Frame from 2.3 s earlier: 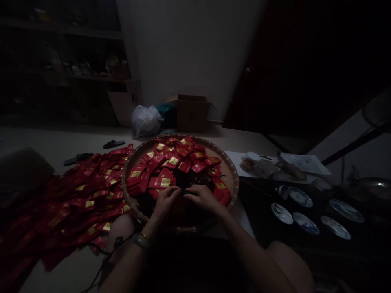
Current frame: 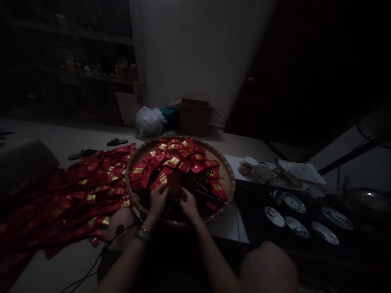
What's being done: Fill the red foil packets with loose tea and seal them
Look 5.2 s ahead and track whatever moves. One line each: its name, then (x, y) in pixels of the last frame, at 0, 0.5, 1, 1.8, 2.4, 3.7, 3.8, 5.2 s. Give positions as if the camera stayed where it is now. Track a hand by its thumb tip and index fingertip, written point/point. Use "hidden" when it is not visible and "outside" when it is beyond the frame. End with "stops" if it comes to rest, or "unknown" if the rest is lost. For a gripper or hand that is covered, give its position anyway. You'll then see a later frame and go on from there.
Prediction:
red foil tea packet: (174, 185) (178, 198) (179, 201) (186, 203) (185, 204) (166, 200) (166, 201) (166, 197)
left hand: (170, 186)/(170, 182) (177, 195)/(179, 191) (177, 193)/(180, 190) (179, 203)/(184, 192) (181, 206)/(183, 195) (166, 201)/(167, 188) (166, 200)/(167, 188) (170, 193)/(171, 192)
right hand: (177, 194)/(178, 185) (185, 192)/(186, 180) (184, 192)/(183, 195) (181, 202)/(178, 202) (187, 196)/(180, 200) (173, 188)/(172, 173) unknown

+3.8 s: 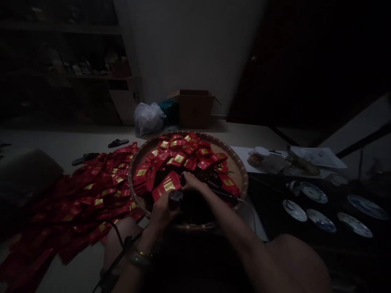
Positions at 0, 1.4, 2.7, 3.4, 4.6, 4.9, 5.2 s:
left hand: (174, 203)/(175, 190) (178, 195)/(179, 194) (175, 193)/(177, 196) (176, 199)/(178, 200) (177, 196)/(179, 198) (178, 199)/(181, 201) (175, 201)/(176, 203)

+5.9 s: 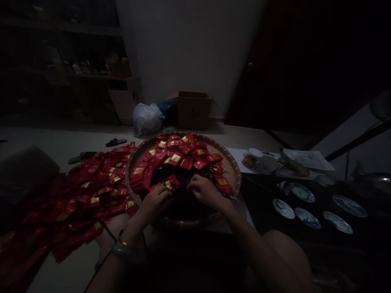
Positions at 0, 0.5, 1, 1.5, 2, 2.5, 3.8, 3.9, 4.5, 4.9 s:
black handheld heat sealer: (211, 189) (211, 189) (211, 189) (211, 189) (211, 189) (211, 189) (207, 183) (205, 183) (190, 186) (190, 186)
red foil tea packet: (171, 200) (173, 201) (176, 201) (178, 202) (181, 200) (181, 199) (177, 195) (178, 195) (178, 200) (179, 200)
left hand: (170, 197)/(172, 197) (172, 199)/(174, 202) (174, 197)/(177, 191) (176, 194)/(177, 194) (179, 186)/(179, 186) (180, 189)/(179, 186) (186, 195)/(183, 190) (187, 196)/(184, 190) (188, 199)/(185, 193) (188, 198)/(184, 192)
right hand: (190, 191)/(183, 193) (179, 200)/(178, 200) (180, 205)/(179, 202) (182, 198)/(182, 199) (182, 185)/(181, 185) (183, 188)/(179, 184) (208, 189)/(208, 180) unknown

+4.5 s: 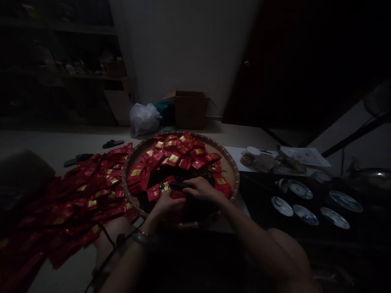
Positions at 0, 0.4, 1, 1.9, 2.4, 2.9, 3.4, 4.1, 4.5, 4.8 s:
black handheld heat sealer: (188, 187) (189, 187) (189, 188) (199, 185) (207, 188) stops
red foil tea packet: (177, 201) (177, 201) (178, 203) (179, 201) (175, 201) (176, 203) (178, 195) (190, 140) hidden hidden
left hand: (187, 200)/(184, 193) (187, 199)/(183, 193) (182, 187)/(181, 187) (183, 193)/(180, 184) (177, 186)/(178, 188) (176, 186)/(176, 187) (180, 191)/(180, 188) (169, 185)/(169, 184) (160, 194)/(159, 184) (154, 187)/(160, 179)
right hand: (184, 190)/(180, 187) (185, 190)/(181, 185) (186, 193)/(181, 189) (193, 189)/(190, 180) (180, 189)/(180, 184) (179, 190)/(177, 191) (183, 185)/(182, 185) (200, 147)/(200, 149) (179, 188)/(178, 183) (176, 188)/(175, 179)

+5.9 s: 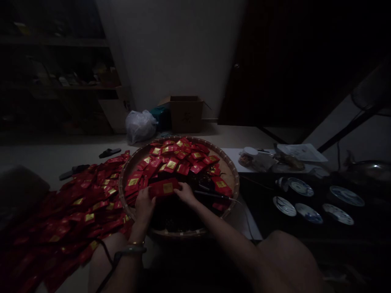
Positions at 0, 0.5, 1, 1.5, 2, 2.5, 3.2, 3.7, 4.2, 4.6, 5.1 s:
red foil tea packet: (164, 189) (162, 190) (169, 192) (172, 194) (174, 195) (166, 193) (172, 195) (209, 191) (203, 194) (198, 195) (195, 203)
red foil tea packet: hidden hidden (153, 191) (153, 191) (153, 191) (153, 191) (153, 191) (153, 191) (159, 184) (162, 182) (158, 183)
left hand: (153, 197)/(152, 188) (152, 191)/(148, 184) (158, 191)/(155, 185) (161, 194)/(161, 194) (163, 194)/(166, 194) (171, 204)/(164, 213) (177, 201)/(175, 216) (180, 201)/(187, 191) (153, 185)/(152, 184) (160, 185)/(159, 181) (193, 206)/(196, 194)
right hand: (174, 190)/(173, 184) (171, 190)/(170, 184) (176, 191)/(177, 193) (183, 194)/(183, 191) unknown

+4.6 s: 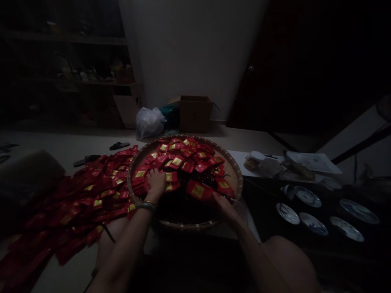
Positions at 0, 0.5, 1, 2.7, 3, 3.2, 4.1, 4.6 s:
red foil tea packet: (200, 192) (197, 199) hidden hidden (170, 201) (170, 199) (173, 197) (173, 198)
left hand: (164, 179)/(164, 176) (194, 202)/(199, 192) (185, 208)/(192, 201) unknown
right hand: (212, 192)/(206, 196) (201, 195)/(195, 197) unknown

